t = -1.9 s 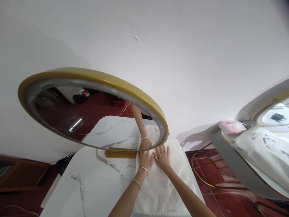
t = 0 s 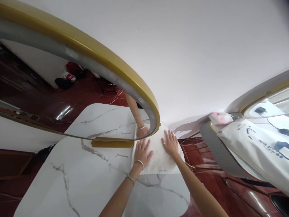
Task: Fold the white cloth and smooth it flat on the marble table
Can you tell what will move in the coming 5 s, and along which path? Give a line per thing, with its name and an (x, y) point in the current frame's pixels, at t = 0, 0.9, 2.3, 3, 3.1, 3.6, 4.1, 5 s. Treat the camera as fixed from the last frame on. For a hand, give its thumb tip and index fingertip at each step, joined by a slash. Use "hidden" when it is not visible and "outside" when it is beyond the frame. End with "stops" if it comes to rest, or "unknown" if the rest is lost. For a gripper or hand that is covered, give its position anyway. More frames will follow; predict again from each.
white cloth with zigzag edges: (157, 151) (156, 164) (133, 181) (104, 181) (110, 181) (80, 184) (77, 178) (60, 204)
left hand: (151, 151)/(150, 141) (151, 173)/(148, 158) (128, 155)/(126, 144) (115, 156)/(122, 146) (123, 157)/(128, 146) (98, 161)/(99, 148) (84, 153)/(84, 144) (48, 210)/(41, 196)
right hand: (163, 139)/(165, 132) (164, 165)/(167, 154) (139, 191)/(137, 177) (109, 192)/(110, 177) (113, 193)/(114, 177) (70, 215)/(77, 187) (88, 155)/(90, 144) outside/(49, 213)

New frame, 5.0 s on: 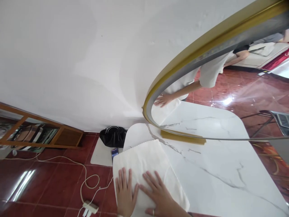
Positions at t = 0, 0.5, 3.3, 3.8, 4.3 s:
white cloth with zigzag edges: (144, 180) (148, 151) hidden outside outside
left hand: (135, 182)/(131, 170) (140, 146)/(138, 137) unknown
right hand: (146, 211)/(140, 185) (146, 164)/(143, 151) unknown

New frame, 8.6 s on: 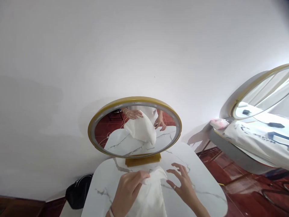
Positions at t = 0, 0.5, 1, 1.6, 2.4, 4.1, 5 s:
white cloth with zigzag edges: (150, 194) (148, 207) (135, 203) (158, 181) (210, 198) (185, 170) (186, 173)
left hand: (138, 179)/(149, 178) (134, 193)/(144, 191) (108, 192)/(114, 183) (118, 182)/(123, 181) (156, 188)/(155, 195) (169, 151)/(166, 150) (166, 160)/(161, 153)
right hand: (168, 177)/(167, 173) (165, 187)/(154, 181) (169, 182)/(170, 182) (195, 165)/(197, 163) (252, 185)/(250, 186) (220, 180)/(214, 167) (172, 161)/(169, 153)

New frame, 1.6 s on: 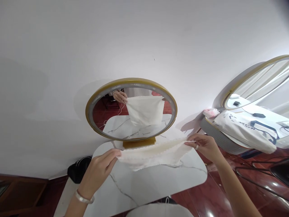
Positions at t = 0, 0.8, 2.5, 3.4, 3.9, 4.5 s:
white cloth with zigzag edges: (153, 156) (194, 168) (176, 151) (176, 153) (172, 147) (176, 155)
left hand: (117, 156)/(121, 156) (150, 162)/(149, 167) (163, 136)/(160, 136) (160, 143)/(155, 138) (169, 133)/(166, 128) (175, 160)/(170, 149)
right hand: (185, 143)/(187, 142) (228, 158)/(227, 159) (204, 158)/(200, 148) (165, 144)/(162, 137) (170, 132)/(170, 127) (181, 150)/(181, 140)

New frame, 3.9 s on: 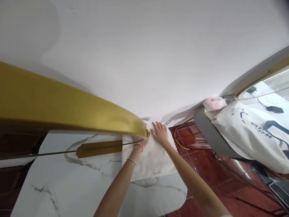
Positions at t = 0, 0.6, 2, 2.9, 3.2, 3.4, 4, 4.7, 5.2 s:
white cloth with zigzag edges: (149, 153) (152, 166) (150, 175) (139, 179) (122, 187) (108, 190) (109, 187) (74, 198) (66, 198)
left hand: (149, 133)/(147, 125) (150, 170)/(146, 157) (146, 184)/(143, 171) (155, 151)/(155, 141) (134, 155)/(135, 144) (120, 156)/(120, 146) (135, 157)/(132, 144) (104, 165)/(102, 152) (94, 164)/(92, 151)
right hand: (152, 130)/(152, 123) (161, 157)/(162, 146) (156, 179)/(156, 167) (146, 188)/(147, 174) (129, 194)/(130, 178) (115, 199)/(115, 182) (115, 211)/(119, 188) outside/(80, 200) (79, 202)/(75, 190)

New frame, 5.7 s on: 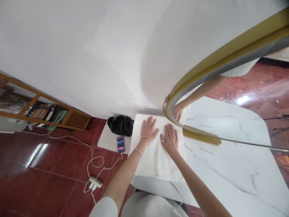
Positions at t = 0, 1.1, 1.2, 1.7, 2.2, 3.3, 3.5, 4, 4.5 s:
white cloth with zigzag edges: (157, 146) (153, 140) (151, 147) (169, 167) (165, 150) (208, 171) (212, 168) outside hidden
left hand: (158, 129)/(156, 119) (149, 137)/(144, 128) (144, 147)/(140, 136) (158, 171)/(159, 157) (154, 148)/(156, 138) (190, 164)/(188, 154) (190, 151)/(186, 143) outside unknown
right hand: (162, 134)/(166, 125) (156, 128)/(155, 122) (153, 136)/(150, 132) (163, 177)/(166, 164) (159, 155)/(158, 146) (199, 188)/(199, 171) (205, 185)/(204, 168) (222, 198)/(225, 183) unknown

